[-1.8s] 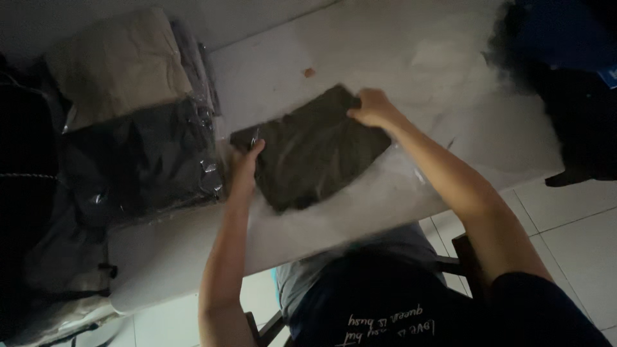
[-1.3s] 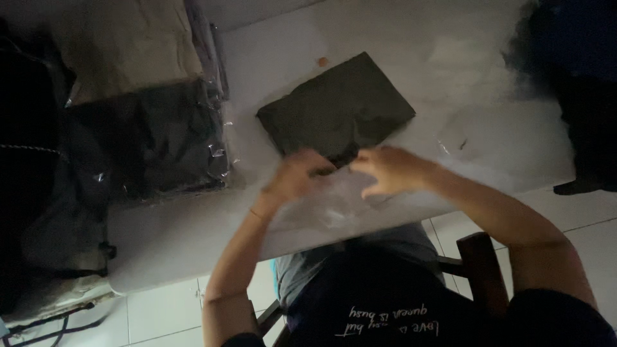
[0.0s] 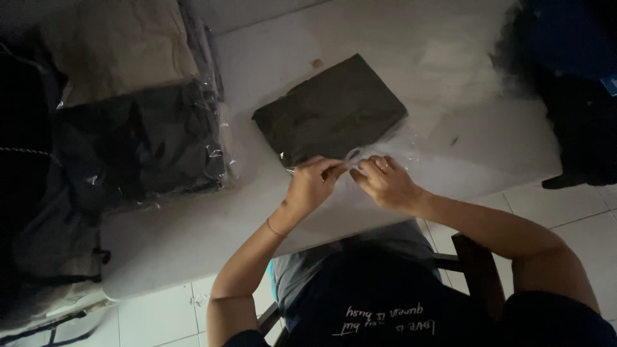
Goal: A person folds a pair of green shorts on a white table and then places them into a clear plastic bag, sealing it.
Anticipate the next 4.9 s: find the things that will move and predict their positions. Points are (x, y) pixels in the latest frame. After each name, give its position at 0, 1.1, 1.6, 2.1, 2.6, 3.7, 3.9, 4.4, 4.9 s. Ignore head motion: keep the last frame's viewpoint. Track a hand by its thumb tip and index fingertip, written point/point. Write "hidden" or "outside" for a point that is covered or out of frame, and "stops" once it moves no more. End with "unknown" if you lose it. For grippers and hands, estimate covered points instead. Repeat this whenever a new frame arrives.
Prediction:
left hand: (345, 168)/(342, 163) (361, 184)/(361, 178) (359, 184)/(360, 179) (262, 127)/(254, 119) (256, 136)/(248, 124) (292, 134)/(275, 109) (308, 142)/(292, 120) (307, 143)/(292, 122) (292, 134)/(290, 121)
right hand: (355, 182)/(352, 171) (291, 167)/(280, 142) (274, 152)/(259, 132) (271, 154)/(262, 129) (275, 134)/(278, 104) (321, 102)/(319, 85) (318, 96)/(322, 78) (326, 116)/(330, 95) (311, 196)/(294, 178)

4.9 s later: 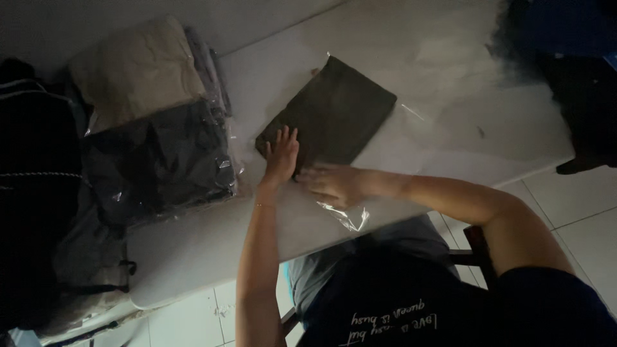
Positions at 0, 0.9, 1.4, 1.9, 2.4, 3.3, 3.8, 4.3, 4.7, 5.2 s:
folded green shorts: (327, 120) (328, 129) (335, 153) (336, 153) (332, 147) (327, 158) (347, 168) (345, 165) stops
clear plastic bag: (337, 139) (343, 143) (352, 155) (354, 155) (345, 156) (328, 150) (341, 152) (340, 150) stops
left hand: (296, 140)/(294, 128) (348, 162)/(339, 139) (373, 185)/(373, 171) (383, 194)/(380, 174) (330, 237)/(338, 221) (224, 183)/(234, 178) (264, 131)/(261, 135) (266, 138)/(261, 133) (266, 128)/(258, 126) (271, 117)/(269, 119)
right hand: (317, 198)/(299, 181) (380, 230)/(360, 220) (356, 136)/(349, 114) (384, 105)/(383, 86) (407, 109)/(398, 99) (409, 91)/(402, 99) (373, 95)/(376, 89) (375, 99)/(380, 82) (376, 97)/(384, 81) (372, 88)/(377, 83)

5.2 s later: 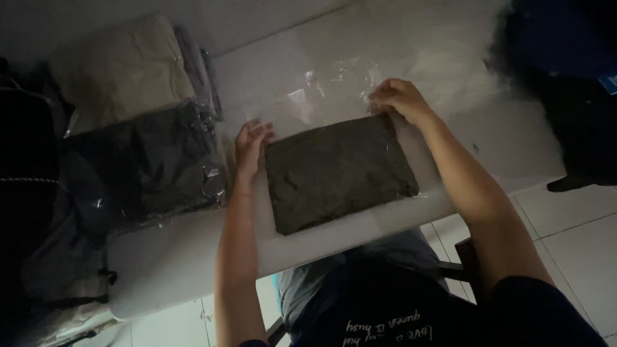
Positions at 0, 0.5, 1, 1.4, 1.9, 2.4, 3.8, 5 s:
folded green shorts: (339, 173) (339, 173) (338, 171) (338, 172) (339, 175) (332, 141) (331, 133) (328, 134)
clear plastic bag: (334, 156) (335, 159) (338, 170) (338, 170) (339, 173) (332, 141) (331, 133) (328, 134)
left hand: (264, 125)/(261, 126) (253, 132)/(247, 123) (261, 181)/(268, 176) (266, 193)/(273, 187) (267, 216)/(283, 197) (250, 156)/(255, 155) (312, 134)/(294, 119) (306, 127)/(290, 113)
right hand: (367, 100)/(373, 94) (374, 94)/(375, 91) (398, 136)/(394, 136) (404, 141)/(399, 141) (406, 159)/(391, 149) (409, 110)/(404, 109) (344, 114)/(378, 78) (343, 110)/(351, 82)

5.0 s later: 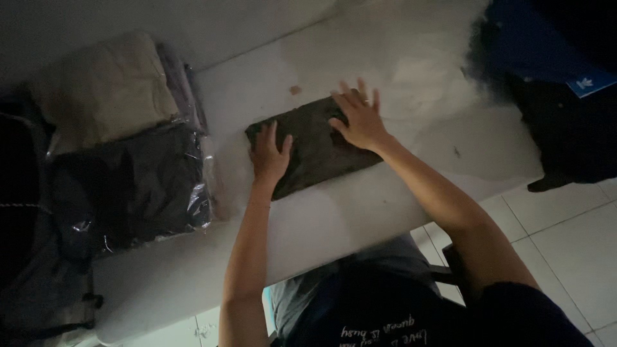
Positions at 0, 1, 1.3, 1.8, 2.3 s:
folded green shorts: (314, 144) (316, 142) (317, 141) (320, 140) (177, 128)
clear plastic bag: (314, 144) (316, 142) (317, 141) (320, 140) (177, 128)
left hand: (292, 137)/(276, 124) (282, 140)/(265, 128) (261, 154)/(248, 159) (263, 155)/(247, 147) (75, 144)/(85, 135)
right hand: (328, 120)/(334, 92) (347, 108)/(352, 97) (359, 121)/(374, 112) (360, 130)/(377, 108) (253, 108)/(249, 95)

